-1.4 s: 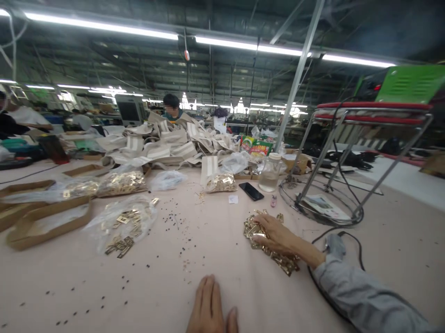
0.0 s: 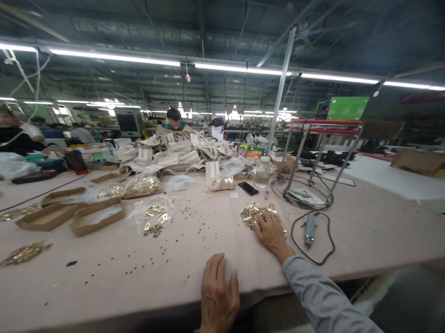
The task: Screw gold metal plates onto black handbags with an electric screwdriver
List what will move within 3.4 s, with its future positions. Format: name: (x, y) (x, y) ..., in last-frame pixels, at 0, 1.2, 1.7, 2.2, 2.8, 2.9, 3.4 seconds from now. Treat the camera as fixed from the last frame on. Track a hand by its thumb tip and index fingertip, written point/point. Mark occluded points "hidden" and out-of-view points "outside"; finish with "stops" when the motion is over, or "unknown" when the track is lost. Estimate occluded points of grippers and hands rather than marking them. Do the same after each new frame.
right hand: (256, 224)/(255, 218) (201, 264)/(202, 239) (206, 265)/(200, 243) (198, 249)/(198, 231) (192, 322)/(174, 291) (198, 304)/(182, 277) (208, 277)/(196, 255)

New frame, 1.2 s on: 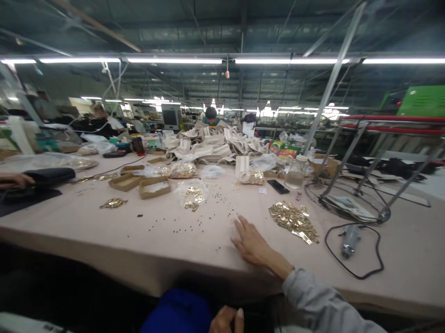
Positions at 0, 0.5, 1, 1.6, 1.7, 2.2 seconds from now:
right hand: (232, 240)/(233, 221) (235, 242)/(230, 224) (229, 228)/(228, 214) (224, 279)/(211, 252) (228, 268)/(216, 245) (236, 251)/(227, 232)

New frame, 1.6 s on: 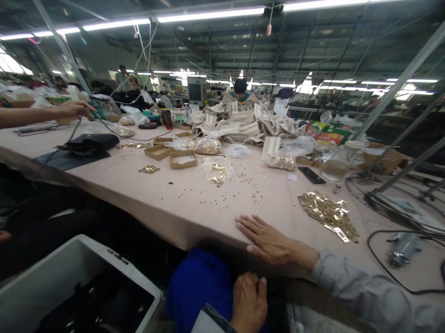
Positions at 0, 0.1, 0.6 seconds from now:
left hand: (256, 283)/(257, 283) (255, 283)/(255, 283) (234, 327)/outside
right hand: (249, 253)/(236, 227) (253, 244)/(241, 221) (262, 231)/(253, 211)

